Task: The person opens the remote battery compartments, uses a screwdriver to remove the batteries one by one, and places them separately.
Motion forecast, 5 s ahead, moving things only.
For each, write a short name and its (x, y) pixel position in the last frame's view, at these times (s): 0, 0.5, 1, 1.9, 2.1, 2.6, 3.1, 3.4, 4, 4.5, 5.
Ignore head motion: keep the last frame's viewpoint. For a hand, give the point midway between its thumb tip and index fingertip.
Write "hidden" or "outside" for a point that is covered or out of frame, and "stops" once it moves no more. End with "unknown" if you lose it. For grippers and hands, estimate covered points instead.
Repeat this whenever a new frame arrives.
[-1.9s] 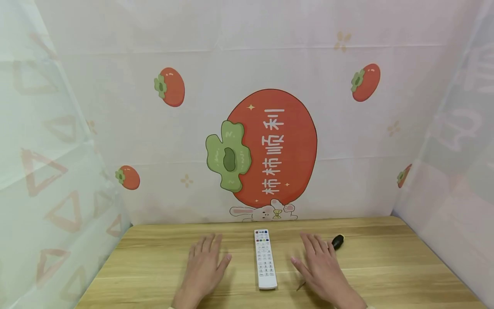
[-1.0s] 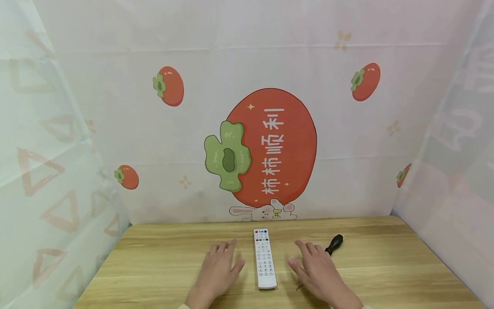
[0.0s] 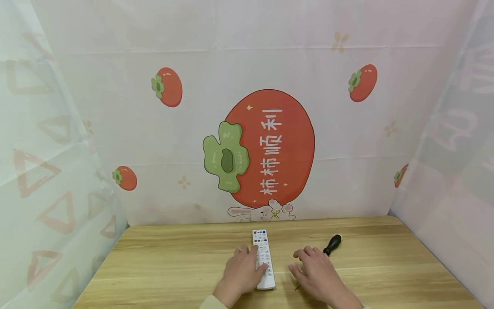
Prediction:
left hand: (259, 258) (263, 260) (267, 265) (265, 271) (264, 270) (258, 265) (256, 267) (254, 262) (251, 262) (253, 266) (253, 266)

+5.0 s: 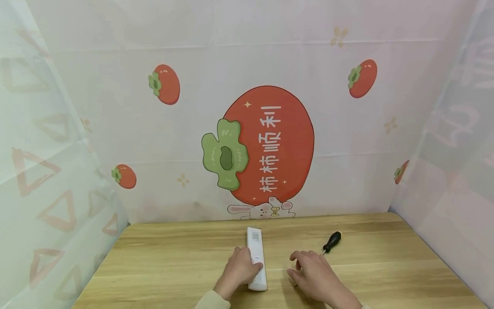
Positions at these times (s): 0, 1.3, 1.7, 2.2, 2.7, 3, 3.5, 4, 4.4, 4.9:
left hand: (252, 263) (253, 266) (253, 267) (251, 271) stops
right hand: (285, 269) (284, 271) (283, 271) (280, 272) (272, 272) (265, 272) (255, 278) (252, 277) stops

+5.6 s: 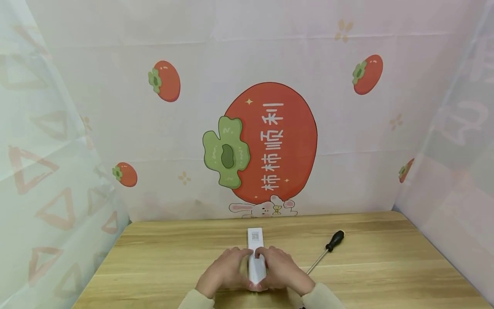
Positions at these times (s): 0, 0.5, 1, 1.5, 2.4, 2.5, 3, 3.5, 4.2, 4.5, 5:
white battery cover: (259, 269) (259, 268) (259, 268) (259, 265) (260, 263) (262, 262) (276, 255) (280, 256) (280, 261) stops
right hand: (251, 275) (252, 275) (252, 274) (252, 264) (260, 254) (262, 253) (275, 248) (279, 248) (279, 251) stops

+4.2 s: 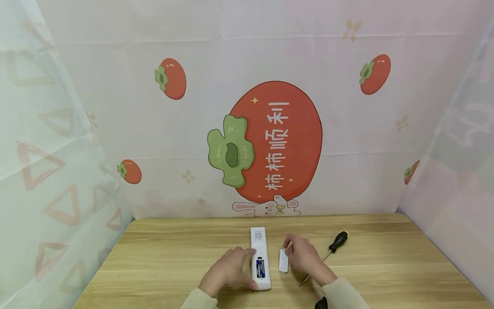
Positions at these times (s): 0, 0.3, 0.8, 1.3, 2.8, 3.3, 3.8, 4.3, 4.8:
right hand: (282, 251) (282, 252) (283, 252) (290, 247) (329, 235) (335, 239) (338, 239) (335, 241) (335, 245)

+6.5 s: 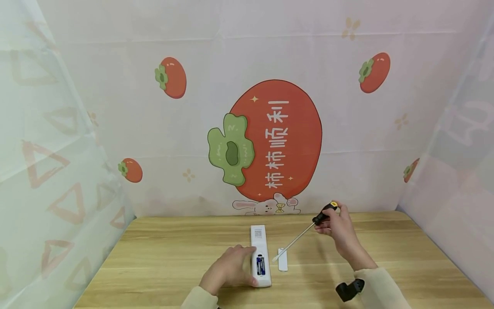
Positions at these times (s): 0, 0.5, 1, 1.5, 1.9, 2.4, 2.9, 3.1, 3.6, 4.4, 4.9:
black-handled screwdriver: (310, 227) (311, 227) (308, 227) (301, 227) (294, 229) (289, 231) (282, 232) (280, 232) (277, 227) (277, 228) (272, 230)
right hand: (327, 206) (326, 206) (321, 207) (313, 205) (299, 204) (292, 206) (281, 210) (277, 210) (273, 204) (273, 204) (265, 207)

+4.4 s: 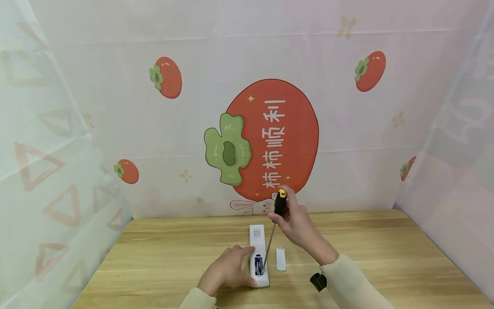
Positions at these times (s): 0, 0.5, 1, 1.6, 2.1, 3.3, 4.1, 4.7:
black-handled screwdriver: (274, 227) (269, 230) (265, 235) (265, 246) (265, 241) (266, 236) stops
right hand: (270, 203) (262, 206) (254, 216) (255, 233) (255, 229) (258, 218) stops

